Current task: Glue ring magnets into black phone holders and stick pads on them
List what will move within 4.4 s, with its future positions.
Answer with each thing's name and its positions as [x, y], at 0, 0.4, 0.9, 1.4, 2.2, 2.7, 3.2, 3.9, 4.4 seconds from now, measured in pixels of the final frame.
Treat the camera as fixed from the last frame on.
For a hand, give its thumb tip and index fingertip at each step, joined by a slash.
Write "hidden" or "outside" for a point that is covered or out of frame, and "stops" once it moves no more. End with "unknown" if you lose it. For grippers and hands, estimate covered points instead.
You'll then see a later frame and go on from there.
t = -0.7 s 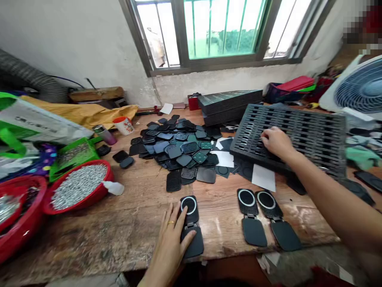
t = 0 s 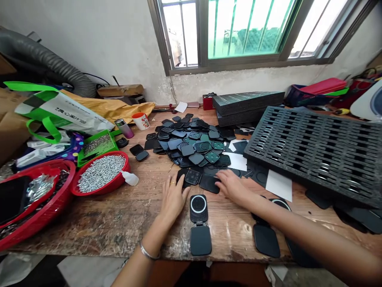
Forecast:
pad sheet with white backing: [238, 162] [234, 160] [236, 171] [237, 169] [218, 181] [204, 221] [154, 219] [163, 220] [172, 218]
dark square pad with ring: hidden hidden hidden hidden [214, 173] [198, 213] [159, 209] [122, 285] hidden
dark square pad with ring: hidden hidden hidden hidden [220, 192] [206, 230] [148, 236] [160, 229] [166, 232]
left hand: [187, 187]/[183, 175] [209, 191]/[210, 172] [199, 175]/[198, 165] [207, 177]/[209, 168] [218, 188]/[217, 182] [204, 214]/[208, 208] [142, 226]/[143, 224] [150, 226]/[153, 224] unknown
right hand: [218, 180]/[218, 176] [233, 167]/[234, 163] [237, 167]/[240, 170] [239, 176]/[237, 179] [229, 186]/[229, 181] [200, 207]/[197, 208] [169, 208]/[164, 204] [166, 222]/[159, 217] [179, 227]/[167, 224]

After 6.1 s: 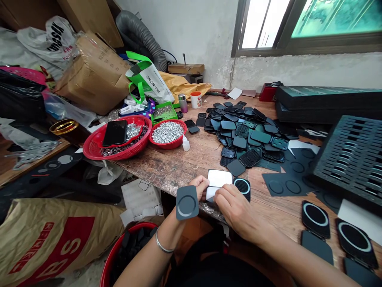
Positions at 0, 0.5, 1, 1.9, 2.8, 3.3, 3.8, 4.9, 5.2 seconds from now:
black folding phone holder: [241, 197] [241, 197] [228, 193] [231, 208] hidden hidden [223, 209] hidden hidden
pad sheet with white backing: [218, 185] [179, 175] stops
dark square pad with ring: [187, 203] [196, 213] [207, 218] [198, 214] hidden hidden [194, 231] [160, 220] [154, 218]
dark square pad with ring: [231, 189] [261, 182] [258, 191] [245, 197] [245, 196] [245, 198] [236, 196] hidden hidden
left hand: [210, 179]/[206, 186] [212, 181]/[211, 174] [229, 202]/[225, 180] [235, 201]/[239, 199] unknown
right hand: [218, 203]/[214, 208] [273, 182]/[274, 186] [269, 187]/[267, 189] [254, 189]/[257, 195] [254, 191]/[257, 197] [256, 192]/[258, 200] [239, 199]/[248, 186] [222, 207]/[224, 213] [227, 207]/[227, 210]

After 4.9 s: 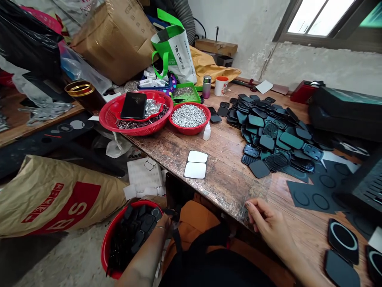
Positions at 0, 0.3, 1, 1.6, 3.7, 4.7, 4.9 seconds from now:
black folding phone holder: [343, 251] [343, 251] [343, 251] [343, 251] [249, 199] [254, 210] [254, 213]
dark square pad with ring: [173, 205] [166, 201] [234, 200] [235, 201] [349, 228] [289, 204] [287, 207]
pad sheet with white backing: [311, 197] [311, 197] [311, 197] [306, 190] [315, 192] stops
right hand: [247, 207]/[246, 212] [252, 208]/[249, 210] [273, 164]/[282, 154] [312, 194]/[302, 186] outside [306, 205]/[304, 210] [305, 207]/[306, 215]

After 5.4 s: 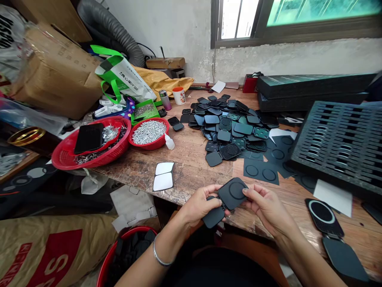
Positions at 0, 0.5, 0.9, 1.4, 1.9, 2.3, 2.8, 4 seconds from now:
black folding phone holder: [332, 238] [332, 238] [332, 238] [332, 238] [332, 238] [332, 238] [332, 238] [328, 225]
left hand: [226, 204]/[231, 189] [226, 203]/[230, 188] [227, 202]/[230, 188] [227, 198]/[229, 187] [227, 198]/[228, 185] [227, 197]/[228, 185] [225, 201]/[226, 188] [169, 213]/[169, 215]
right hand: [243, 189]/[248, 196] [243, 188]/[247, 194] [242, 188]/[247, 194] [241, 188]/[244, 192] [241, 188]/[245, 193] [242, 186]/[246, 194] [231, 192]/[237, 186] [310, 231]/[310, 230]

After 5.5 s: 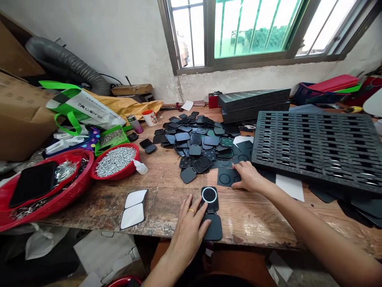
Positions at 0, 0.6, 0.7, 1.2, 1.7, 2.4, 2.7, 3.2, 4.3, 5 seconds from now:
black folding phone holder: [211, 213] [205, 224] [205, 224] [205, 224] [205, 224] [205, 224] [205, 224] [204, 208] [203, 223] [203, 223]
pad sheet with white backing: [232, 178] [212, 199] [207, 201] [197, 215] [194, 214] [155, 201] stops
dark square pad with ring: hidden [205, 187] [200, 190] [192, 202] [194, 197] [216, 210] [214, 202] [223, 196] [212, 208] [212, 208]
left hand: [206, 220]/[209, 203] [204, 203]/[204, 197] [201, 204]/[200, 200] [194, 215]/[190, 216] [184, 215]/[184, 211] [198, 207]/[199, 205] [208, 206]/[205, 204] [210, 220]/[196, 185] [205, 219]/[209, 210] [206, 215]/[208, 212]
right hand: [233, 185]/[232, 171] [218, 190]/[219, 190] [214, 193]/[214, 186] [197, 197]/[196, 202] [197, 191]/[197, 197] [224, 199]/[219, 203] [223, 197]/[222, 189] [228, 189]/[230, 193] [216, 199]/[224, 204] [216, 199]/[222, 204]

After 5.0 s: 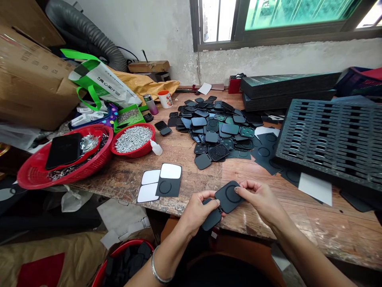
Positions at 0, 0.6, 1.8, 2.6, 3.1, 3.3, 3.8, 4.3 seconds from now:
right hand: [234, 187]/[240, 193] [244, 194]/[237, 185] [226, 191]/[231, 190] [219, 200]/[220, 204] [222, 188]/[225, 199] [222, 187]/[225, 199] [220, 191]/[222, 198] [219, 197]/[216, 196]

